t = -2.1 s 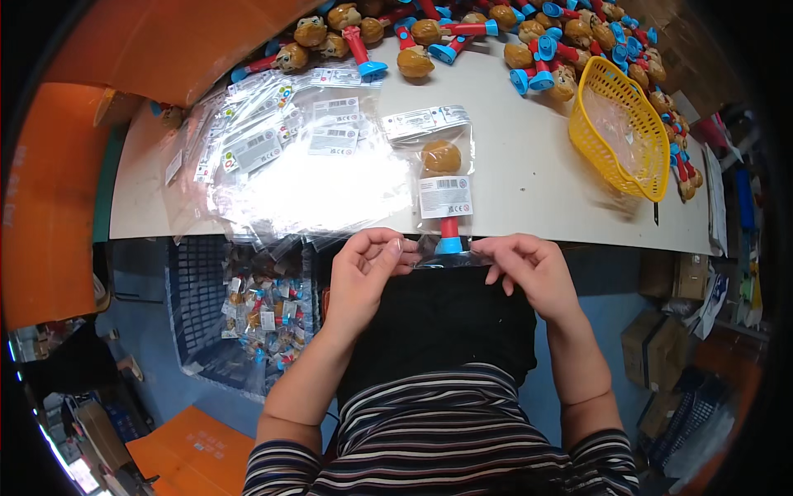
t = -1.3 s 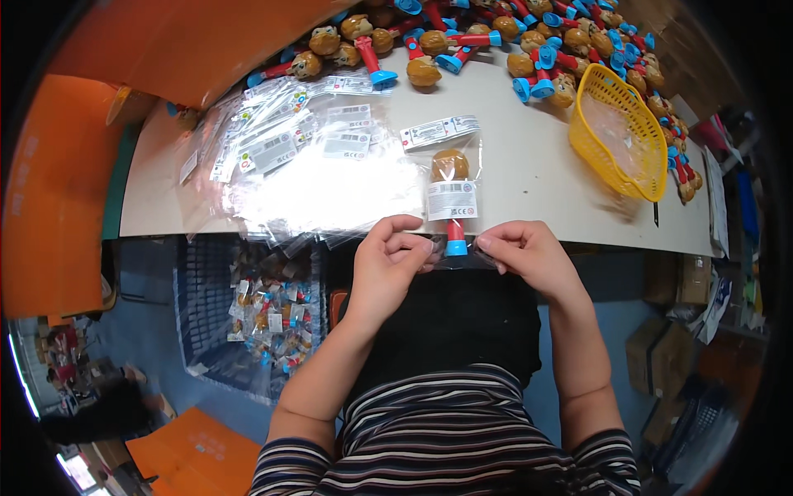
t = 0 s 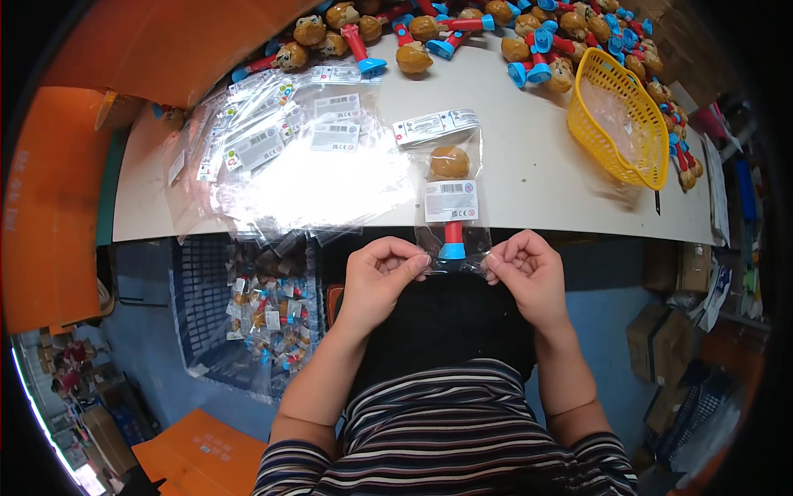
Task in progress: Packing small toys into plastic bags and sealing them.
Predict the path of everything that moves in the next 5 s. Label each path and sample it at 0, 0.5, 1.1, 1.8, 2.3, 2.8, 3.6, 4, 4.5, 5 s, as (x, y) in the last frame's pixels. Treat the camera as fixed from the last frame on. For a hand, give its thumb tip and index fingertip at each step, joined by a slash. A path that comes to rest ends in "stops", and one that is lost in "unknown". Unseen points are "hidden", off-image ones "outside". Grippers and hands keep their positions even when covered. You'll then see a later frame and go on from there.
monkey toy packed in clear bag: (451, 197) (449, 198) (449, 211) (266, 311) hidden hidden hidden hidden hidden hidden
clear plastic bag with barcode label: hidden hidden hidden hidden (355, 136) (387, 144) (423, 154) (384, 155) (378, 147) (378, 141)
red and blue monkey toy: hidden hidden hidden hidden hidden hidden hidden hidden (507, 127) (487, 197)
left hand: (423, 261)/(421, 254) (423, 250)/(427, 237) (439, 262)/(439, 256) (234, 328)/(220, 320) (362, 186)/(354, 181) (420, 194)/(410, 173) (435, 209)/(430, 184) (426, 202)/(431, 187) (426, 185)/(422, 184) (418, 173)/(415, 165)
right hand: (492, 258)/(499, 252) (469, 271)/(467, 238) (467, 275)/(462, 247) (449, 290)/(439, 264) (465, 281)/(455, 265) (442, 173)/(438, 189) (434, 181)/(449, 198) (488, 79)/(517, 73) (553, 135)/(543, 131) (521, 219)/(517, 200)

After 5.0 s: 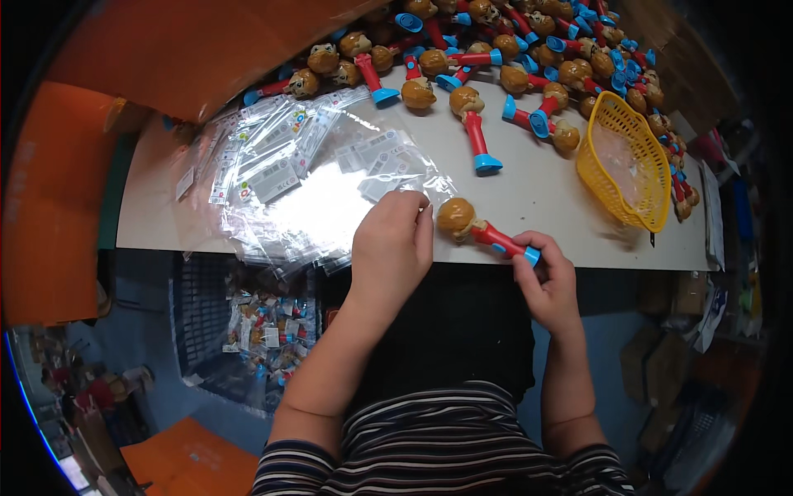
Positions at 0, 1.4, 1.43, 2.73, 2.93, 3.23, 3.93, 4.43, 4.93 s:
clear plastic bag with barcode label: (385, 175) (395, 172) (394, 171) (393, 207) (378, 210) (399, 201) (417, 208) (404, 202) (404, 203)
red and blue monkey toy: (487, 233) (469, 247) (469, 247) (451, 242) (437, 250) (425, 214) (425, 213) (406, 205) (404, 205)
left hand: (423, 209)/(420, 202) (418, 207)/(414, 201) (419, 207)/(415, 202) (454, 255)/(457, 249) (441, 244)/(441, 236) (459, 254)/(460, 246) (471, 276)/(476, 261) (459, 293)/(460, 279) (454, 293)/(453, 285)
right hand: (519, 256)/(516, 237) (494, 279)/(490, 250) (494, 281)/(490, 252) (479, 280)/(485, 253) (467, 275)/(473, 255) (466, 269)/(478, 247) (474, 253)/(483, 213) (474, 265)/(456, 266) (477, 265)/(451, 267)

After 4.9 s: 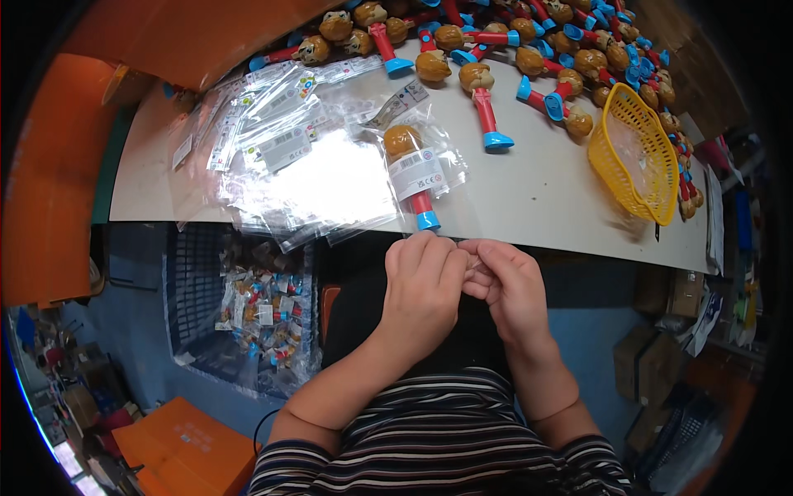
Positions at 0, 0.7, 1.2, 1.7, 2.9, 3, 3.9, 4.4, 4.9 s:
clear plastic bag with barcode label: (415, 175) (417, 165) (423, 164) (449, 160) (451, 159) (451, 160) (443, 177) (458, 175) (475, 183)
red and blue monkey toy: (415, 177) (416, 167) (422, 168) (446, 162) (450, 161) (449, 162) (444, 177) (461, 175) (475, 186)
left hand: (463, 271)/(463, 262) (460, 273)/(460, 260) (453, 276)/(454, 267) (289, 175)/(301, 161) (422, 253)/(443, 234) (423, 252)/(440, 235) (442, 295)/(442, 258) (471, 148)/(402, 102) (466, 152)/(413, 125)
right hand: (487, 244)/(460, 245) (472, 248)/(447, 245) (476, 241)/(450, 242) (480, 237)/(455, 239) (480, 249)/(471, 230) (479, 247)/(470, 230) (488, 275)/(482, 258) (479, 262)/(486, 246) (483, 251)/(503, 223)

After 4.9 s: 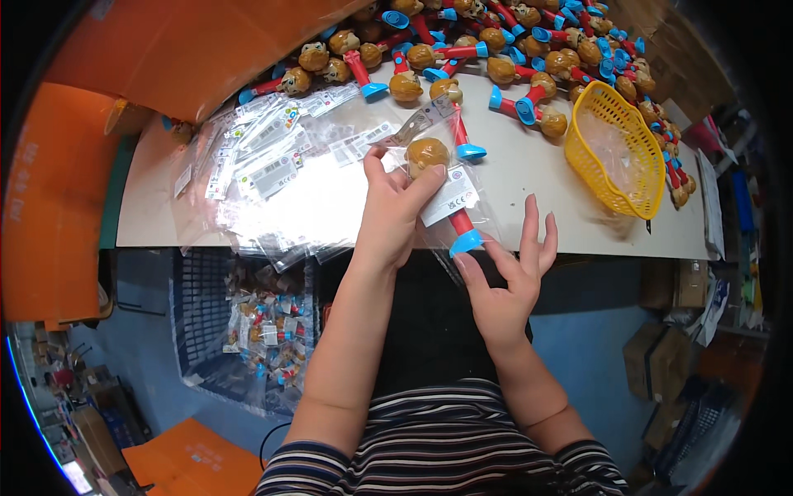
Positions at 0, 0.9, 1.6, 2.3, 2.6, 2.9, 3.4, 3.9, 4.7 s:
clear plastic bag with barcode label: (447, 195) (424, 197) (431, 206) (428, 214) (431, 212) (430, 215) (262, 303) hidden hidden
red and blue monkey toy: (447, 197) (423, 197) (429, 207) (427, 213) (429, 211) (427, 214) (260, 301) hidden hidden
clear plastic bag with barcode label: hidden (367, 145) (367, 145) (367, 145) (367, 145) (367, 145) (367, 145) (367, 145) (379, 166)
left hand: (437, 166)/(390, 145) (397, 248)/(384, 210) (416, 284)/(415, 277) (409, 261)/(404, 248) (414, 253)/(405, 239) (402, 255)/(385, 238) (286, 327)/(256, 298) (355, 234)/(341, 213) (414, 221)/(397, 194)
right hand: (463, 260)/(481, 230) (497, 277)/(500, 263) (485, 273)/(482, 259) (478, 260)/(479, 265) (477, 254)/(478, 252) (469, 262)/(475, 260) (484, 259)/(484, 260) (443, 267)/(442, 268) (410, 190)/(413, 208)

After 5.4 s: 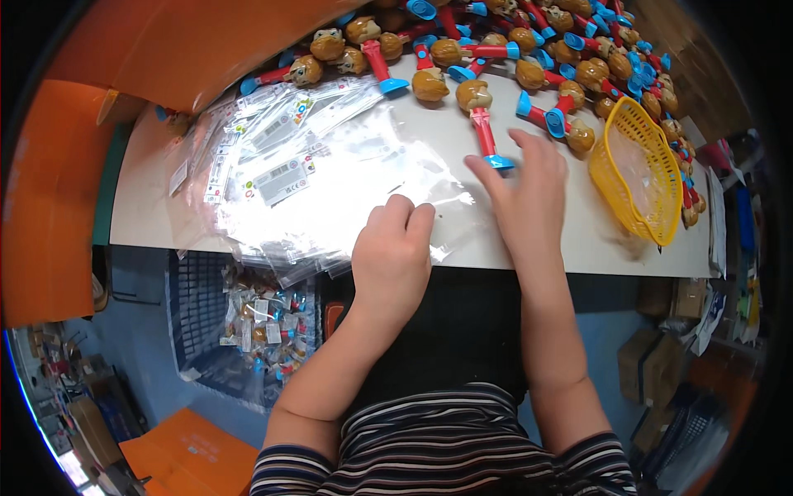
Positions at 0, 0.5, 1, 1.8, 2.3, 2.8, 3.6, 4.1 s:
red and blue monkey toy: (483, 126) (498, 239) (493, 227) (495, 230) (472, 213) (468, 215) (422, 202) (422, 206)
clear plastic bag with barcode label: (399, 177) (414, 165) (423, 150) (469, 166) (443, 184) (457, 203) (423, 201) (422, 206)
left hand: (419, 230)/(424, 214) (436, 213)/(436, 205) (448, 208)/(447, 199) (493, 237)/(502, 228) (492, 249)/(502, 232) (502, 269)/(511, 255) (446, 287)/(455, 275) (478, 291)/(473, 285)
right hand: (487, 149)/(520, 132) (540, 242)/(517, 239) (519, 252)/(514, 232) (500, 259)/(512, 234) (496, 273)/(511, 243) (497, 256)/(523, 237) (499, 264)/(498, 250) (489, 272)/(479, 277)

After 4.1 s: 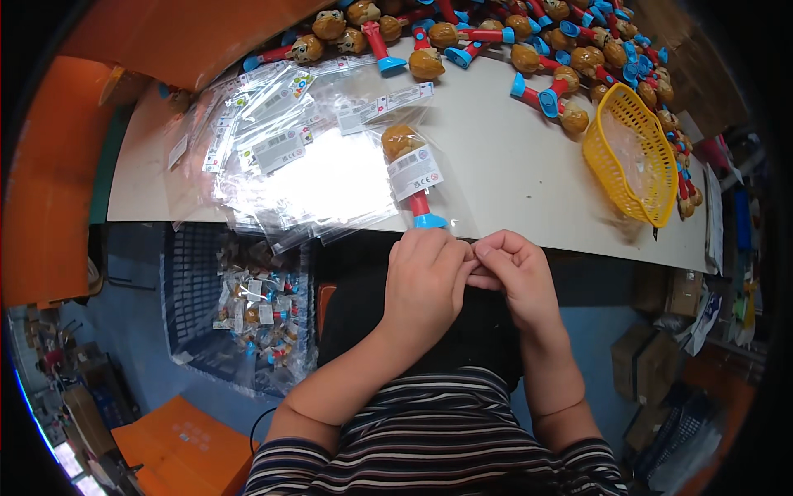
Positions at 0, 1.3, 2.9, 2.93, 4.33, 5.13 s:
red and blue monkey toy: (414, 177) (427, 177) (448, 165) (450, 165) (490, 183) (493, 178)
clear plastic bag with barcode label: (414, 174) (430, 172) (454, 168) (456, 168) (490, 180) (490, 172)
left hand: (469, 263)/(464, 256) (461, 274)/(459, 268) (377, 230)/(388, 208) (379, 236)/(391, 205) (498, 177)/(439, 109) (503, 169)/(431, 119)
right hand: (480, 244)/(471, 250) (477, 248)/(467, 250) (467, 254)/(461, 240) (469, 253)/(466, 240) (498, 257)/(508, 244) (510, 229)/(524, 218)

